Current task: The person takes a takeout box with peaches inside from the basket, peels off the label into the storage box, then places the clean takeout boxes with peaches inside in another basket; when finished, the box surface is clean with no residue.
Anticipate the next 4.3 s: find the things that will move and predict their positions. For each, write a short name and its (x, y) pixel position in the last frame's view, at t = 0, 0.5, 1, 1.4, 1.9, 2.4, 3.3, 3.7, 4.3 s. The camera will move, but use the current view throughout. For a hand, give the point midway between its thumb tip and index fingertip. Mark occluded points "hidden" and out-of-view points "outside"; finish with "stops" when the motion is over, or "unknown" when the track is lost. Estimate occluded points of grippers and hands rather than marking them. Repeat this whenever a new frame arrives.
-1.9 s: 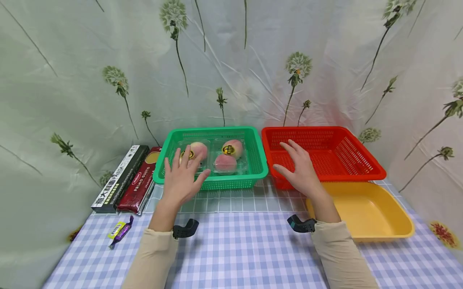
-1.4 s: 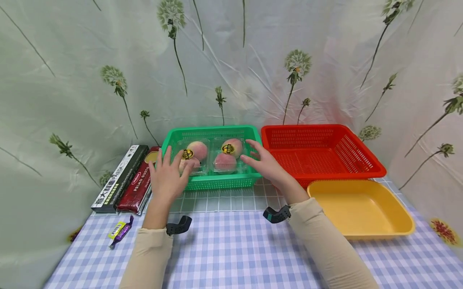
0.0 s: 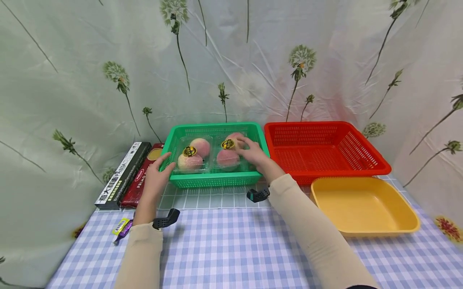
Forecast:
clear plastic box of peaches: (231, 152) (232, 150) (231, 151) (232, 149) (235, 139) (242, 151) (251, 176) (249, 195) (253, 218)
black and yellow label sticker: (228, 144) (226, 142) (226, 142) (228, 139) (233, 131) (243, 142) (251, 171) (251, 192) (256, 217)
right hand: (234, 143) (234, 140) (231, 142) (237, 140) (247, 134) (257, 146) (268, 168) (267, 182) (266, 201)

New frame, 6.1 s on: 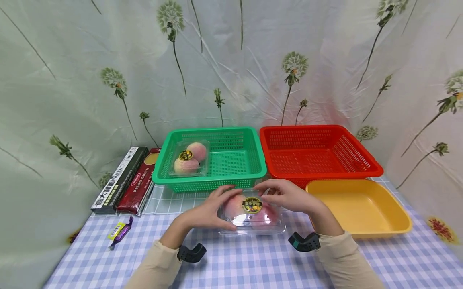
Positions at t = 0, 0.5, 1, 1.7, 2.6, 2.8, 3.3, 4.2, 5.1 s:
black and yellow label sticker: (252, 206) (253, 202) (253, 202) (254, 201) (294, 179) (311, 182) (322, 198) (317, 201) (318, 201)
right hand: (256, 197) (250, 203) (249, 205) (248, 205) (292, 178) (306, 180) (321, 199) (320, 196) (338, 162)

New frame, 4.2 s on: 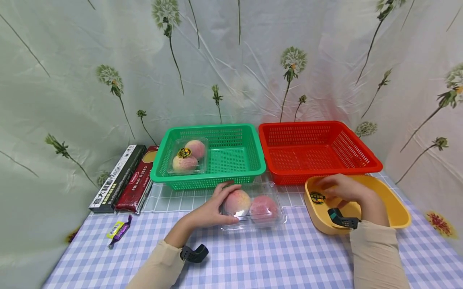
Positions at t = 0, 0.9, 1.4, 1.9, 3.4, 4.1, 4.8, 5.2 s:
clear plastic box of peaches: (251, 207) (252, 207) (251, 208) (253, 206) (281, 161) (302, 145) (306, 154) (314, 153)
left hand: (238, 204) (236, 202) (235, 199) (237, 192) (250, 148) (285, 134) (292, 151) (303, 163)
right hand: (320, 193) (337, 159) (356, 155) (361, 159) (357, 165) stops

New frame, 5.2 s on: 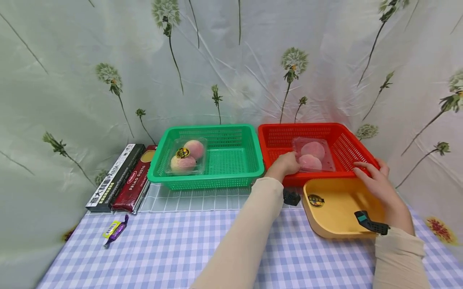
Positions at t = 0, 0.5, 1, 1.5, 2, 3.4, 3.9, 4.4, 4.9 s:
left hand: (302, 165) (304, 156) (302, 163) (273, 169) (218, 158) (162, 159) (158, 160) stops
right hand: (357, 167) (357, 168) (356, 168) (356, 168) (357, 168) (281, 148) (242, 149) (213, 155) (200, 158)

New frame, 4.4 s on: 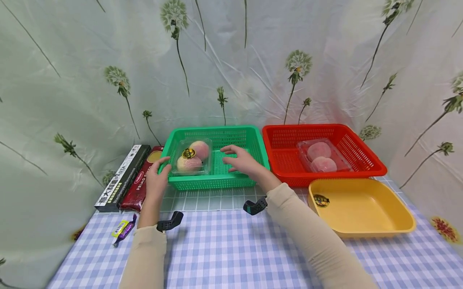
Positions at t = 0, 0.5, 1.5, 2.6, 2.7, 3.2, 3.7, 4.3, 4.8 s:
clear plastic box of peaches: (193, 157) (193, 157) (197, 158) (210, 158) (212, 159) (217, 152) (222, 153) (235, 182) (242, 205)
black and yellow label sticker: (189, 153) (189, 153) (193, 155) (204, 155) (205, 154) (215, 143) (224, 143) (239, 175) (246, 203)
right hand: (219, 155) (206, 158) (207, 154) (215, 150) (217, 150) (231, 142) (242, 143) (259, 167) (260, 183)

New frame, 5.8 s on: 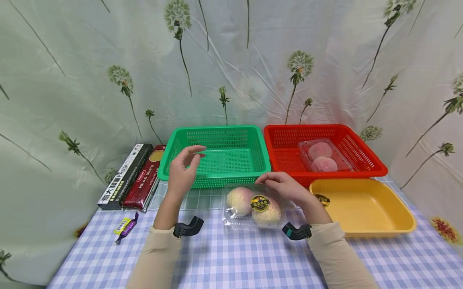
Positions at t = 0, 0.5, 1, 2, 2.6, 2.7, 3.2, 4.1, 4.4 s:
black and yellow label sticker: (260, 203) (261, 202) (261, 202) (263, 199) (269, 182) (274, 181) (303, 179) (338, 197) (340, 199)
left hand: (200, 152) (237, 189) (240, 204) stops
right hand: (259, 184) (266, 186) (264, 193) (258, 203) (264, 187) (267, 184) (300, 178) (335, 197) (337, 198)

